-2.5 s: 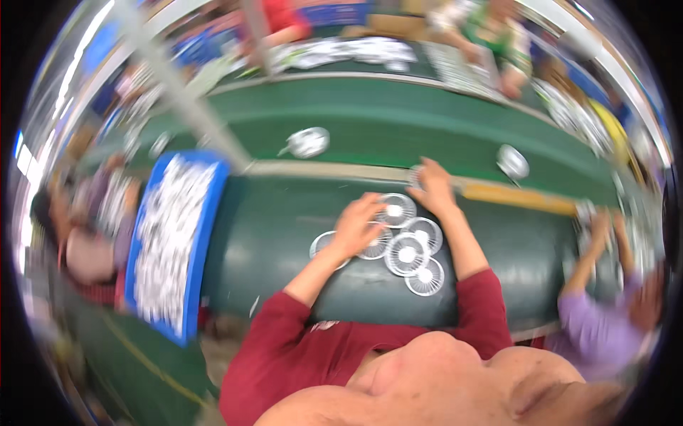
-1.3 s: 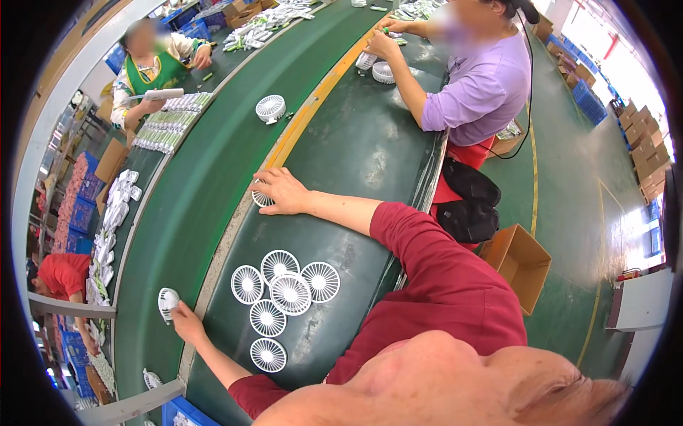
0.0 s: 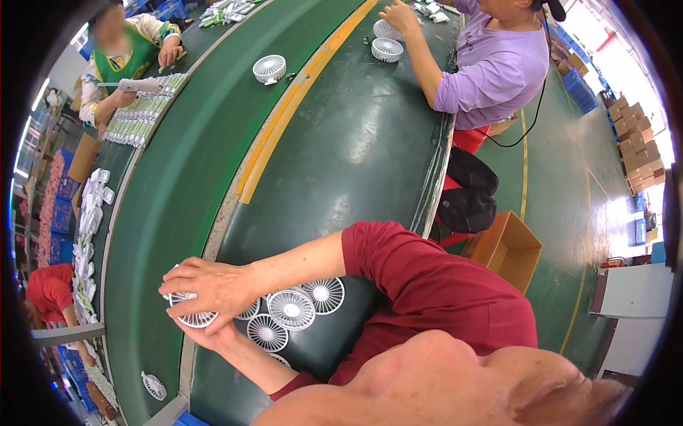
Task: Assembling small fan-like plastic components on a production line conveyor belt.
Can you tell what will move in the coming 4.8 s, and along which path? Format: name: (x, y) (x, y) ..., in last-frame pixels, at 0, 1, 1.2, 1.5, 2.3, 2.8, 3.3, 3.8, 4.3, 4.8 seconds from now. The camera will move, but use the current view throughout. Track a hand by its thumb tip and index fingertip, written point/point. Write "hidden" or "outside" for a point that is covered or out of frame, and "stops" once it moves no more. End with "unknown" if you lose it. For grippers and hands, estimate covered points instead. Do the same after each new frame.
white fan head housing: (192, 313) (179, 308) (172, 252) (162, 188) stops
white fan head housing: (154, 386) (154, 386) (154, 386) (154, 386) (154, 386) (149, 344) (171, 331) (178, 373) (177, 398) (175, 421)
round white fan grille: (192, 307) (180, 305) (172, 250) (160, 184) stops
round white fan grille: (246, 307) (246, 307) (246, 307) (246, 307) (206, 289) (216, 270) (194, 286) (178, 352) (178, 365) (175, 391)
left hand: (168, 313)/(169, 287) (169, 320)/(161, 310) (176, 294)/(163, 286) (187, 303)/(168, 295) (247, 312)/(229, 308) (151, 335)/(139, 341) (164, 316)/(164, 312) (170, 316)/(168, 288) (178, 324)/(167, 305) (183, 332)/(170, 324)
right hand: (207, 330)/(176, 316) (190, 320)/(168, 296) (186, 262)/(168, 230) (230, 283)/(200, 264) (223, 280)/(212, 271) (221, 257)/(216, 253) (201, 268)/(188, 255) (201, 311)/(167, 301) (201, 324)/(165, 298) (205, 335)/(169, 305)

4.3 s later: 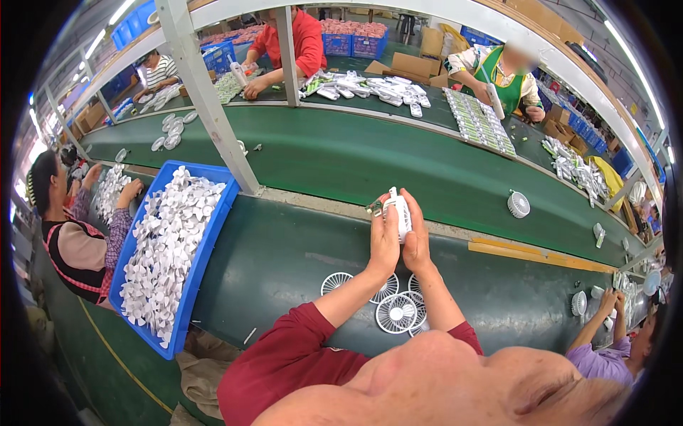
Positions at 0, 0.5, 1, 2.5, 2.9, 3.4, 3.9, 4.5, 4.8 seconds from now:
white fan head housing: (396, 217) (397, 217) (457, 204) (534, 204) stops
round white fan grille: (402, 217) (404, 218) (458, 203) (536, 203) stops
round white fan grille: (416, 285) (416, 285) (416, 285) (451, 244) stops
left hand: (385, 207)/(388, 193) (389, 214)/(390, 200) (403, 215)/(395, 192) (386, 228)/(389, 222) (388, 231)/(390, 225) (387, 231)/(391, 224) (386, 232)/(390, 225) (391, 234)/(394, 227) (392, 234)/(396, 226)
right hand: (408, 233)/(405, 195) (406, 238)/(402, 199) (444, 213)/(462, 195) (434, 248)/(448, 233) (423, 259)/(446, 233) (423, 257)/(444, 230) stops

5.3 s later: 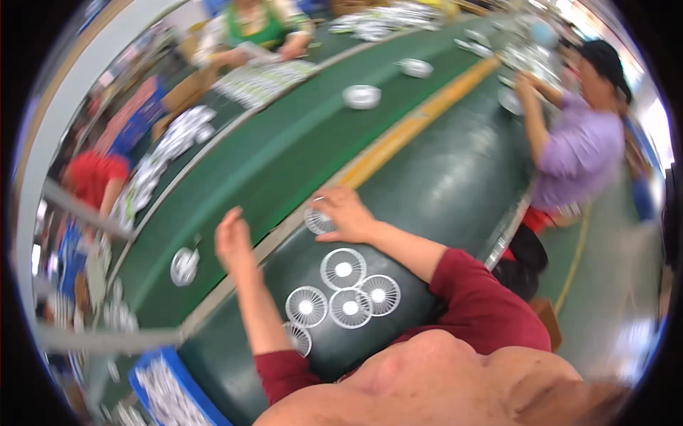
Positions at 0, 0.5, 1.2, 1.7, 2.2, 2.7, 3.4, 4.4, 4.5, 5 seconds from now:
white fan head housing: (185, 266) (188, 266) (266, 256) (269, 255) (372, 114) stops
round white fan grille: (320, 218) (320, 219) (277, 252) (272, 252) (372, 112) stops
round white fan grille: (343, 268) (343, 268) (343, 268) (343, 268) (343, 268) (343, 268) (332, 263) (320, 232) (317, 234) (317, 227)
round white fan grille: (350, 308) (350, 308) (350, 308) (350, 308) (350, 308) (350, 308) (350, 308) (320, 281) (318, 283) (305, 276)
round white fan grille: (306, 307) (306, 307) (306, 307) (306, 307) (306, 307) (306, 307) (306, 307) (297, 275) (294, 276) (284, 276)
left hand: (235, 223)/(233, 215) (179, 252)/(177, 248) (223, 252)/(241, 231) (231, 268)/(221, 249) (269, 305)/(254, 290) (299, 301)/(278, 285) (347, 313)/(319, 293) (331, 285)/(315, 266) (337, 291)/(317, 268) (303, 276)/(272, 258)
right hand: (319, 239)/(310, 204) (313, 242)/(303, 207) (263, 286)/(238, 256) (255, 274)/(238, 242) (317, 265)/(299, 227) (358, 289)/(339, 267) (346, 268)/(324, 241) (314, 237)/(304, 210) (312, 252)/(301, 222) (313, 251)/(299, 217)

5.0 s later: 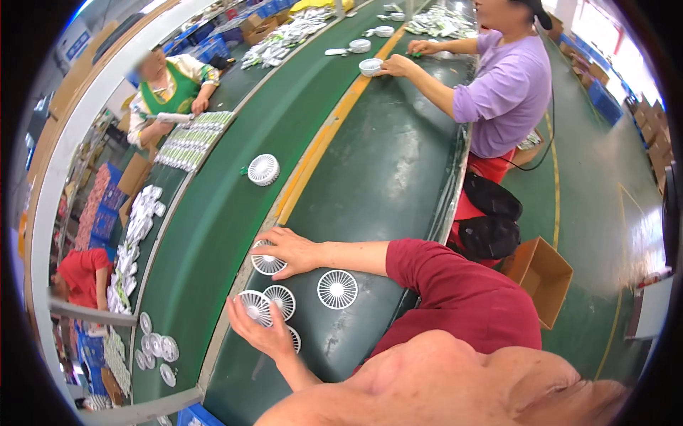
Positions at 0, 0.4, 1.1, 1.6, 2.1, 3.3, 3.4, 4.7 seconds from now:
white fan head housing: (169, 348) (169, 348) (169, 348) (169, 348) (169, 348) (191, 301) (190, 300) (195, 305)
round white fan grille: (269, 258) (271, 257) (275, 256) (266, 294) hidden (272, 295) stops
round white fan grille: (337, 289) (337, 289) (337, 289) (320, 296) (287, 259) (234, 282) (230, 282) (203, 300)
round white fan grille: (253, 309) (272, 295) (265, 299) (270, 297) hidden (276, 301) stops
left hand: (272, 304)/(239, 296) (298, 295)/(263, 281) (285, 296)/(257, 285) (294, 291)/(265, 280) (291, 277)/(263, 270) (184, 303)/(186, 305) (184, 301)/(185, 303) (202, 313)/(190, 306)

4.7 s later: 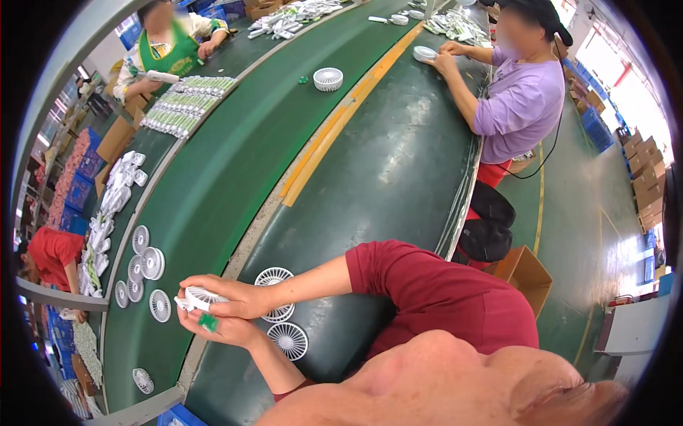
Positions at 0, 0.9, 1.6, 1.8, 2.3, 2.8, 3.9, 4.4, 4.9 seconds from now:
white fan head housing: (198, 305) (249, 148) stops
round white fan grille: (205, 296) (248, 146) stops
round white fan grille: (122, 294) (122, 294) (122, 294) (122, 294) (122, 294) (140, 259) (250, 351) stops
round white fan grille: (141, 240) (141, 240) (141, 240) (141, 240) (141, 240) (166, 200) hidden (338, 281) (338, 281)
round white fan grille: (152, 263) (152, 263) (152, 263) (152, 263) (152, 263) (152, 263) (243, 285) (259, 305) (259, 305)
round white fan grille: (134, 289) (134, 289) (134, 289) (134, 289) (134, 289) (134, 289) (134, 289) (193, 247) (246, 316)
round white fan grille: (137, 268) (137, 268) (137, 268) (137, 268) (137, 268) (137, 268) (137, 268) (194, 235) (204, 248)
left hand: (195, 308)/(178, 297) (221, 282)/(214, 277) (219, 286)/(206, 277) (219, 287)/(206, 278) (217, 285)/(217, 279) (151, 253)/(135, 245) (217, 291)/(213, 276) (189, 239)/(181, 234) (196, 315)/(190, 306)
right hand: (212, 312)/(183, 282) (230, 223)/(226, 216) (232, 222)/(230, 217) (233, 222)/(230, 216) (232, 217)/(228, 210) (164, 213)/(157, 190) (209, 271)/(215, 264) (199, 245)/(191, 236) (216, 250)/(211, 249)

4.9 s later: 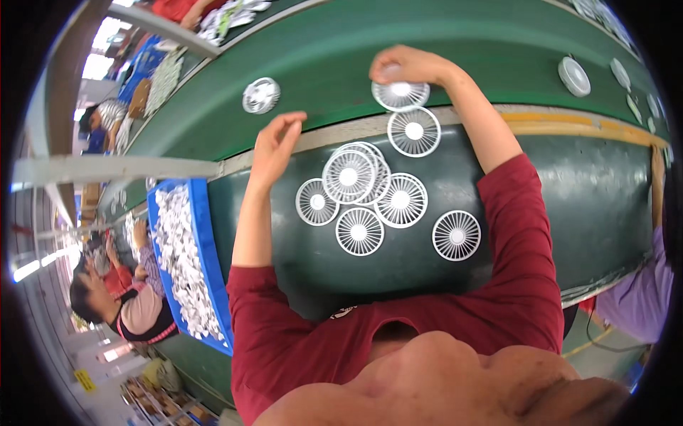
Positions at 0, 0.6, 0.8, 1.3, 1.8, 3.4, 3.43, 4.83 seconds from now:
white fan head housing: (260, 96) (279, 106) (300, 114) (314, 134) (306, 151) (397, 70) stops
round white fan grille: (400, 89) (355, 92) (343, 100) (321, 138) (315, 149) (396, 67) stops
round white fan grille: hidden hidden hidden hidden hidden (340, 166) (341, 168) (412, 94)
left hand: (297, 128)/(298, 115) (278, 100)/(271, 95) (293, 105)/(286, 100) (295, 103)/(332, 84) (325, 112)/(327, 92) (222, 295)/(226, 296) (218, 330)/(222, 331) (204, 397)/(196, 400)
right hand: (377, 93)/(371, 87) (368, 77)/(369, 70) (358, 83)/(362, 76) (346, 137)/(354, 117) (346, 144)/(339, 96) (362, 188)/(341, 151) (361, 191)/(341, 153) (406, 102)/(408, 75)

